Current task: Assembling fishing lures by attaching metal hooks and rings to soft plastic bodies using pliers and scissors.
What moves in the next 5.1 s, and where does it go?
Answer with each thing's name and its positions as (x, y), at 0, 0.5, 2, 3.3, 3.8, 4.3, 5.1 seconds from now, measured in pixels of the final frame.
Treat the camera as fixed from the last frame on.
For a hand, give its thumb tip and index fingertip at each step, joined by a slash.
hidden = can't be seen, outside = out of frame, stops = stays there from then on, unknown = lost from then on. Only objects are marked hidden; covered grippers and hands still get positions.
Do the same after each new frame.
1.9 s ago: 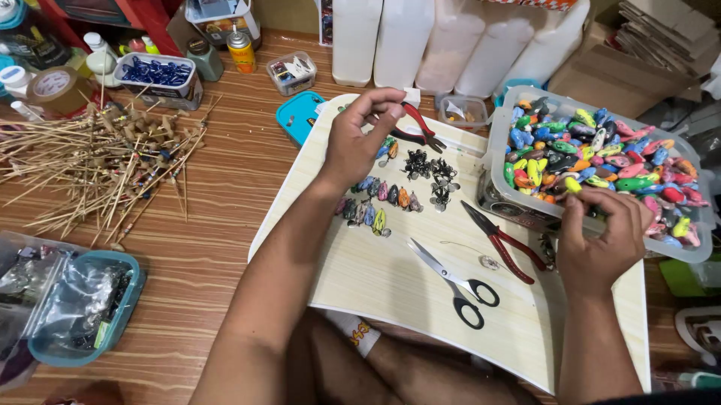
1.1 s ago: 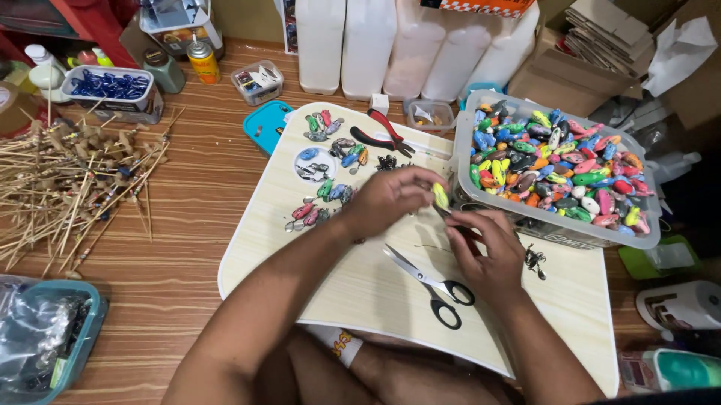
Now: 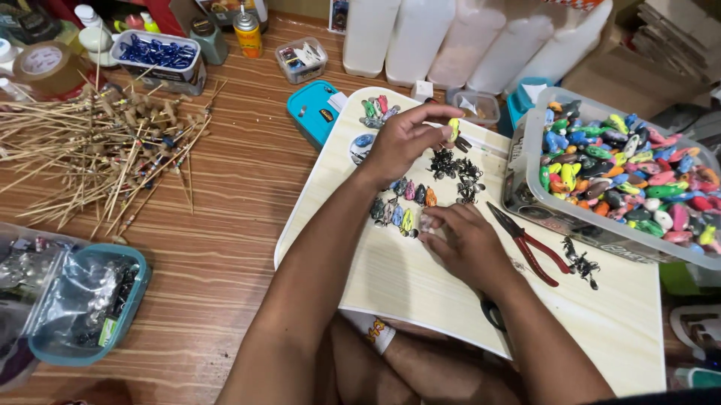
yellow soft lure body: (453, 128) (443, 127) (486, 174) (460, 145) (402, 107) hidden hidden
grey-pink assembled lure: (428, 223) (416, 226) stops
left hand: (449, 130)/(457, 111) (434, 120)/(451, 109) (478, 191)/(490, 166) (464, 151)/(474, 138) (409, 115)/(422, 103) (359, 163)/(353, 166) (470, 201)/(472, 198)
right hand: (428, 240)/(423, 214) (417, 239)/(415, 216) (515, 198)/(513, 186) (495, 207)/(489, 202) (506, 200)/(502, 194) (501, 205)/(496, 201) (490, 215)/(487, 207)

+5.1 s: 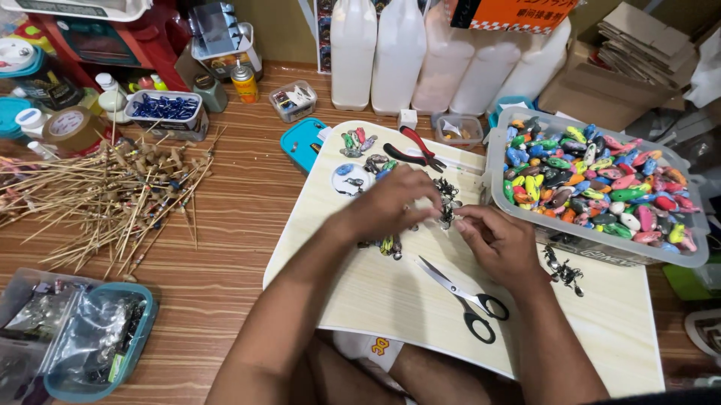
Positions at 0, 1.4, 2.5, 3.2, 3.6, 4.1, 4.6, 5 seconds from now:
thin threading wire: hidden hidden hidden (481, 294) (476, 289) (472, 290) (472, 290) (472, 281)
left hand: (434, 211)/(436, 209) (466, 272)/(469, 261) (466, 268)/(466, 253) (467, 267)/(473, 257) (468, 268)/(476, 254) (467, 265)/(472, 255) (468, 269)/(474, 258) (474, 280)/(472, 247)
right hand: (459, 225)/(455, 217) (504, 286)/(492, 268) (545, 286)/(547, 264) (544, 300)/(525, 286) (538, 313)/(519, 301) (533, 315)/(515, 303) (526, 316)/(507, 303) (470, 275)/(466, 270)

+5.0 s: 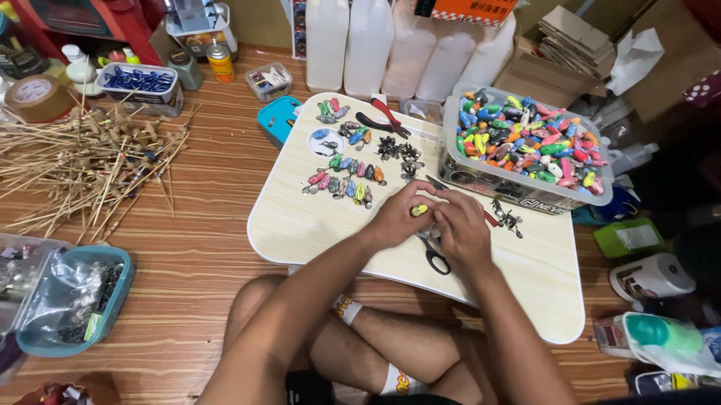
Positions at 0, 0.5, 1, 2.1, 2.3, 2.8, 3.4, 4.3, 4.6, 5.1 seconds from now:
yellow soft lure body: (418, 210) (415, 203) (414, 196) (416, 197) (416, 199) (417, 200) (412, 203) hidden hidden hidden
thin threading wire: (438, 214) (438, 206) (438, 198) (434, 201) (434, 201) (433, 202) hidden hidden hidden hidden
left hand: (439, 216)/(438, 191) (438, 203)/(435, 190) (429, 196)/(432, 195) (433, 201)/(435, 204) (435, 204)/(438, 204) (437, 206)/(438, 201) (430, 208)/(430, 206) (499, 161)/(508, 146) (514, 165)/(511, 159) (473, 173)/(479, 151)
right hand: (436, 209)/(433, 207) (445, 201)/(438, 193) (448, 200)/(451, 196) (438, 207)/(443, 200) (441, 207)/(444, 200) (441, 205)/(445, 198) (475, 205)/(479, 201) (499, 191)/(501, 191) (509, 189)/(509, 188) (494, 187)/(496, 183)

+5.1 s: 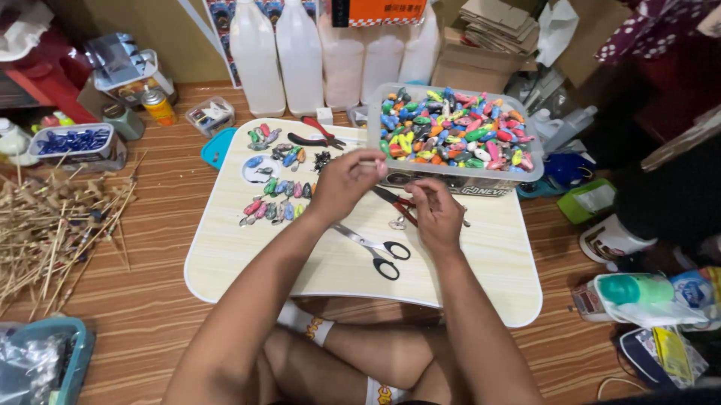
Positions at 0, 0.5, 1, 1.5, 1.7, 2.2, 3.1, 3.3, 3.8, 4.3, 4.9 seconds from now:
pink soft lure body: (380, 165) (362, 199) (370, 205) (373, 212) (372, 213) (382, 216) (374, 211) (376, 214) (376, 205) (367, 196) (365, 200)
left hand: (386, 178)/(387, 156) (365, 214)/(364, 188) (369, 219)/(370, 195) (375, 224)/(374, 207) (375, 220)/(374, 207) (382, 223)/(381, 213) (378, 217)/(375, 203) (380, 219)/(377, 205) (376, 215)/(374, 201) (363, 199)/(365, 190) (358, 197)/(360, 193)
right hand: (413, 187)/(415, 183) (405, 191)/(405, 185) (390, 199)/(392, 195) (377, 211)/(380, 206) (376, 212)/(379, 208) (385, 205)/(386, 208) (377, 209)/(379, 207) (380, 206)/(380, 208) (387, 205)/(385, 198) (405, 201)/(402, 197) (395, 240)/(395, 232)

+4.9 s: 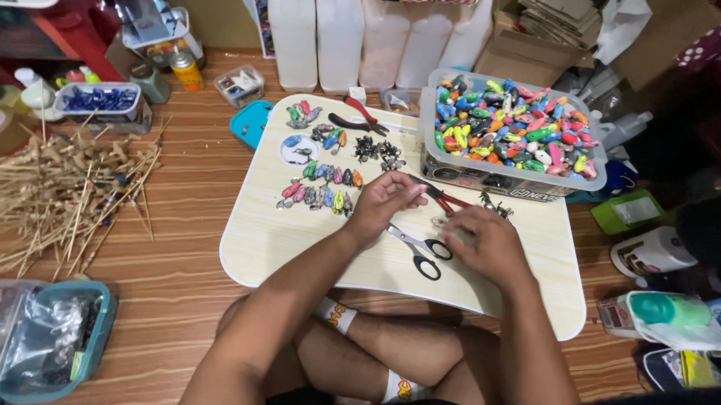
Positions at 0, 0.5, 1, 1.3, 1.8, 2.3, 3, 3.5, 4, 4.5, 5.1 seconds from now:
black-handled scissors: (416, 246) (434, 244) (464, 234) (430, 237) (431, 236) (430, 236) (430, 237) (433, 237) (432, 237) (445, 229) (437, 231)
pink soft lure body: (420, 192) (401, 177) (391, 170) (403, 174) (402, 174) (403, 176) (402, 178) (399, 173) (402, 179) (406, 188) (407, 202)
left hand: (415, 188)/(415, 183) (391, 173)/(409, 165) (379, 166)/(391, 152) (392, 176)/(404, 160) (393, 176)/(403, 161) (395, 175)/(405, 161) (396, 175)/(405, 161) (390, 171)/(398, 156) (398, 180)/(405, 164) (402, 185)/(405, 174) (409, 199)/(410, 186)
right hand: (447, 238)/(447, 229) (453, 266)/(459, 249) (465, 257)/(463, 260) (432, 260)/(434, 274) (432, 259)/(429, 271) (433, 259)/(433, 271) (430, 260)/(435, 274) (435, 261)/(434, 273) (436, 261)/(432, 272) (440, 260)/(454, 261) (434, 260)/(456, 254)

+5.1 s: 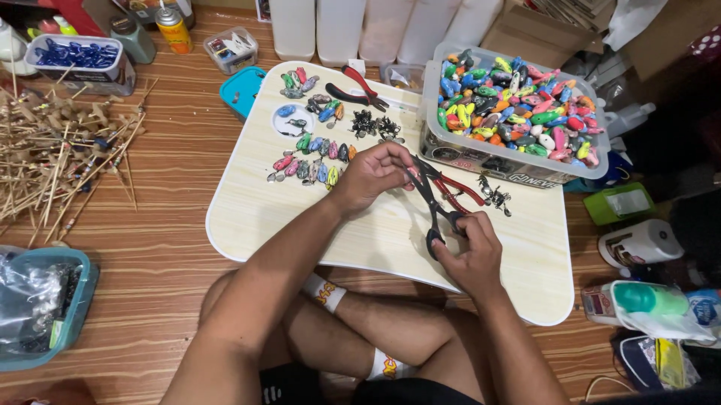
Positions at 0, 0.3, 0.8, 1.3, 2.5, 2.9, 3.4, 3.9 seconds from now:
black-handled scissors: (435, 209) (435, 209) (436, 211) (434, 214) (449, 201) (441, 209) (427, 231) (424, 227)
pink soft lure body: (408, 178) (409, 183) (410, 189) (410, 191) (409, 158) (407, 160) (408, 159) hidden
left hand: (410, 175)/(411, 161) (410, 181)/(413, 168) (411, 181)/(413, 169) (410, 181)/(411, 170) (415, 165)/(410, 146) (419, 168)/(413, 150) (406, 173)/(411, 166) (404, 154)/(411, 139)
right hand: (431, 238)/(453, 233) (431, 237)/(453, 230) (431, 236)/(450, 234) (430, 240)/(447, 240) (443, 226)/(456, 234) (438, 232)/(456, 237) (446, 254)/(452, 239) (424, 175)/(422, 168)

